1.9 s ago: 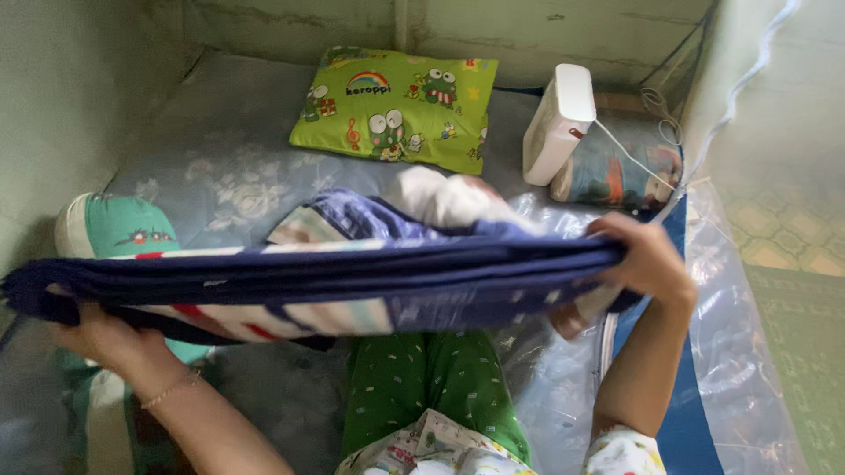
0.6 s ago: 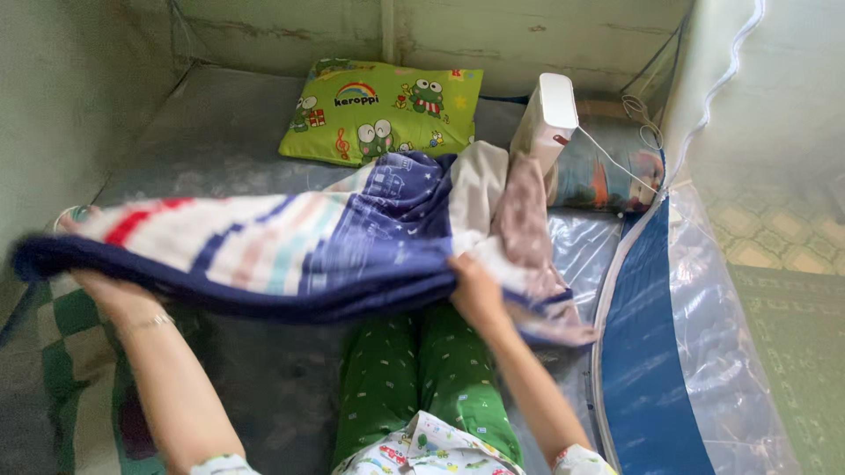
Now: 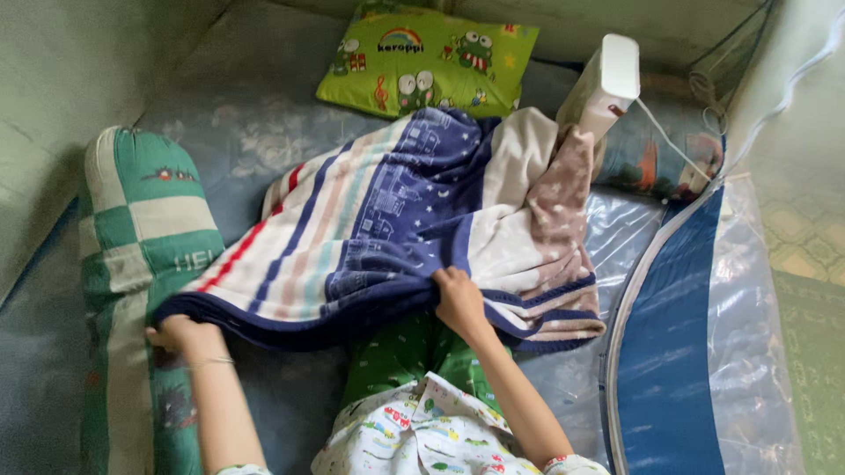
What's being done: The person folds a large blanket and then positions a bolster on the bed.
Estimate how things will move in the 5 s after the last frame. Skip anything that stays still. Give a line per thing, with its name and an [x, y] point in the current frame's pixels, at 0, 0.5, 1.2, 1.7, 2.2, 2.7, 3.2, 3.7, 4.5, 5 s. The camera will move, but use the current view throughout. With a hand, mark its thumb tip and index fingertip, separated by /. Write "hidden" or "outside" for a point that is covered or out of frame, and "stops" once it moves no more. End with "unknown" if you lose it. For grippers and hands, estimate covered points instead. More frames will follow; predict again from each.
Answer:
navy, white and pink patterned blanket: [403, 231] [414, 231] [427, 225] [435, 224] [436, 229] [445, 229] [460, 242] [450, 228] [432, 234] [436, 224]
left hand: [159, 298]/[150, 299] [396, 280]/[395, 270] [450, 278]/[458, 269] [466, 292]/[479, 294] [474, 282]/[465, 275] [467, 286]/[469, 275] [460, 312]/[474, 306] [397, 247]/[409, 251] [427, 353]/[437, 328] [390, 301]/[409, 294]
right hand: [443, 297]/[434, 277] [486, 297]/[477, 284] [527, 300]/[526, 283] [641, 258]/[645, 262] [684, 271]/[690, 268] [693, 261]/[687, 255] [768, 293]/[765, 281] [723, 252]/[729, 233] [590, 320]/[610, 299] [616, 329]/[615, 315]

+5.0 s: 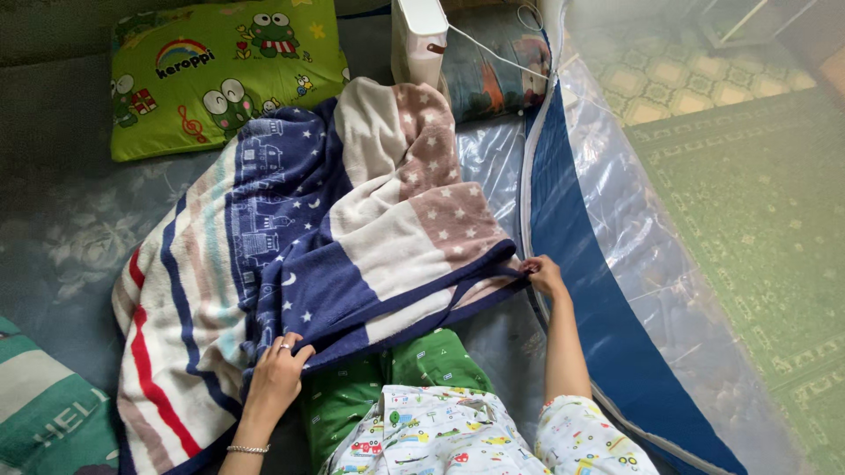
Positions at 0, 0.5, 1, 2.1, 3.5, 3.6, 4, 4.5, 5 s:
navy, white and pink patterned blanket: [310, 257] [306, 262] [306, 260] [312, 267] [275, 269] [266, 265] [271, 256] [252, 250] [249, 268]
left hand: [294, 365]/[311, 347] [262, 366]/[275, 348] [301, 389]/[285, 370] [305, 372]/[311, 347] [288, 354]/[225, 275] [344, 337]/[283, 266] [185, 313]/[176, 304] [70, 366]/[42, 357] outside
right hand: [525, 270]/[520, 257] [492, 289]/[492, 273] [504, 290]/[500, 277] [490, 264]/[489, 269] [335, 258]/[330, 247] [296, 286]/[292, 277] [400, 219]/[393, 196] [442, 160]/[426, 163] [428, 199]/[431, 176]

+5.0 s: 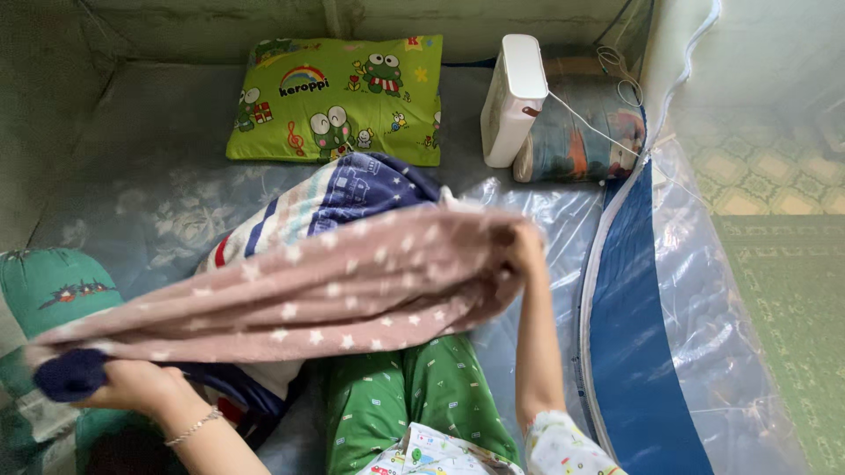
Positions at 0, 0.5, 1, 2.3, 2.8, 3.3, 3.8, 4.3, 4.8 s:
navy, white and pink patterned blanket: [323, 277] [334, 284] [344, 297] [369, 270] [357, 290] [347, 298] [334, 294] [362, 292] [362, 313]
left hand: [67, 344]/[38, 346] [78, 356]/[50, 361] [73, 360]/[40, 370] [243, 274]/[206, 260] [380, 295]/[345, 246] [381, 310]/[351, 260] [363, 324]/[346, 286] [291, 333]/[285, 319] [422, 349]/[430, 329]
right hand: [497, 245]/[505, 223] [520, 279]/[522, 255] [538, 332]/[527, 311] [607, 210]/[615, 199] [402, 295]/[394, 250] [380, 310]/[359, 280] [524, 242]/[517, 207] [636, 236]/[649, 224] [600, 210]/[587, 197]

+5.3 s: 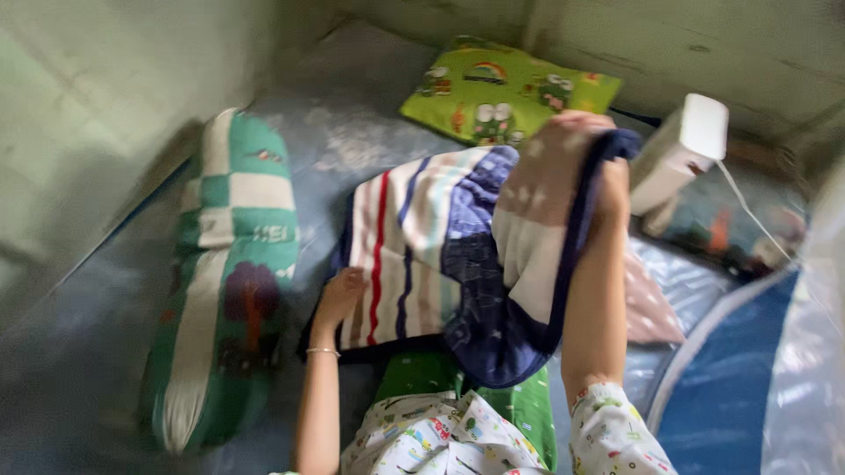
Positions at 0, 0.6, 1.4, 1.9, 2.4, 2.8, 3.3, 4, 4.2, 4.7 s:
navy, white and pink patterned blanket: [469, 251] [482, 247] [489, 246] [479, 244] [486, 246] [482, 244] [485, 240] [484, 241] [483, 241] [508, 245]
left hand: [368, 282]/[362, 276] [365, 328]/[339, 324] [340, 321]/[323, 317] [341, 269]/[328, 252] [328, 322]/[317, 316] [325, 296]/[313, 292] [354, 251]/[343, 242] [330, 306]/[315, 312] [340, 256]/[326, 250] [405, 221]/[386, 211]
right hand: [589, 145]/[574, 130] [368, 262]/[346, 258] [386, 273]/[360, 267] [371, 275]/[339, 261] [373, 265]/[349, 259] [376, 266]/[351, 262] [397, 250]/[369, 246] [395, 248]/[365, 244] [401, 244]/[366, 251] [456, 191]/[452, 181]

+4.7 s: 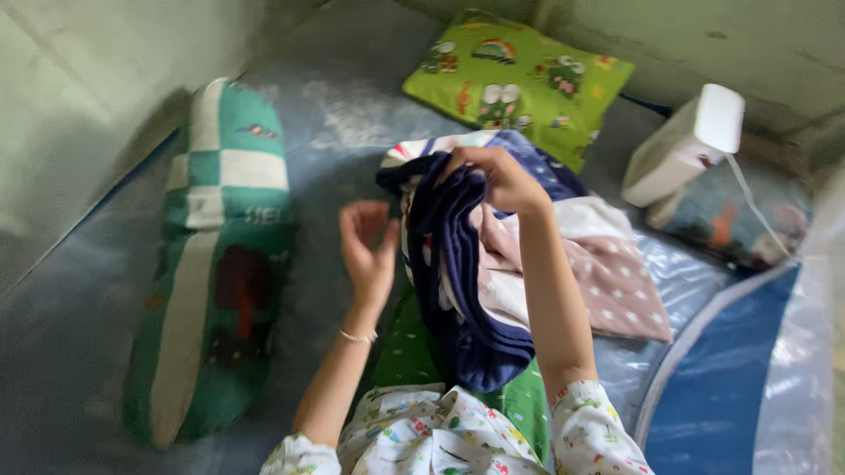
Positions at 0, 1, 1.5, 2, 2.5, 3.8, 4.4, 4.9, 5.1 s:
navy, white and pink patterned blanket: [508, 251] [612, 201] [585, 228] [575, 248] [637, 158] [640, 27] [529, 251] [510, 195] [504, 183]
left hand: [400, 222]/[380, 210] [425, 257]/[436, 233] [433, 226]/[428, 221] [468, 174]/[471, 170] [443, 32]/outside outside [347, 209]/[359, 193] [434, 101]/[403, 82] [443, 189]/[418, 160]
right hand: [455, 192]/[452, 181] [842, 99]/outside [793, 177]/[803, 168] [765, 226]/[792, 219] outside outside [729, 357]/[721, 326] [624, 155]/[624, 141] [554, 207]/[580, 192]

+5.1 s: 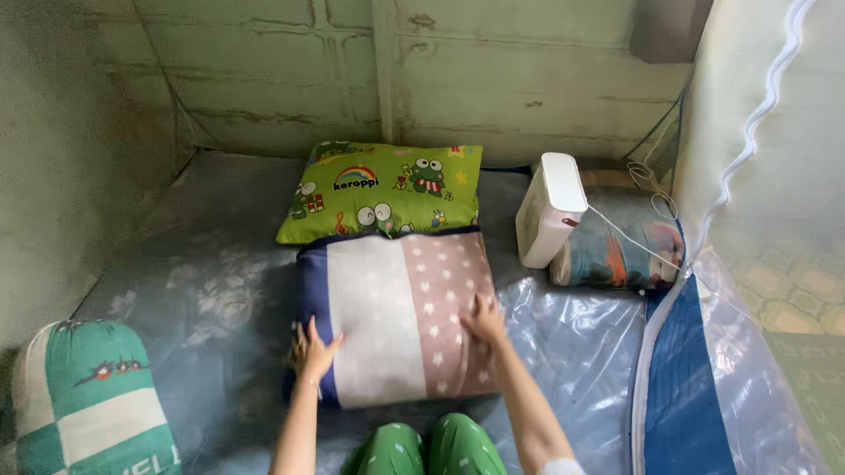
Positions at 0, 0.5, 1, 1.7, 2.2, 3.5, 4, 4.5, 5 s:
navy, white and pink patterned blanket: [396, 317] [400, 320] [392, 311] [376, 133] [379, 177] [387, 179] stops
green and white checkered bolster: [92, 429] [92, 429] [92, 429] [92, 429] [92, 429] [92, 429] [92, 429] outside outside
left hand: [344, 333]/[309, 311] [319, 332]/[301, 361] [315, 317]/[302, 338] [287, 136]/[272, 130] [357, 247]/[349, 203] [284, 362]/[278, 336] outside outside outside
right hand: [458, 308]/[477, 284] [474, 324]/[471, 325] [459, 294]/[454, 298] [470, 159]/[465, 161] [434, 233]/[462, 218] [298, 337]/[289, 322] [238, 436]/[226, 425] [278, 424]/[269, 416] [258, 409]/[261, 402]

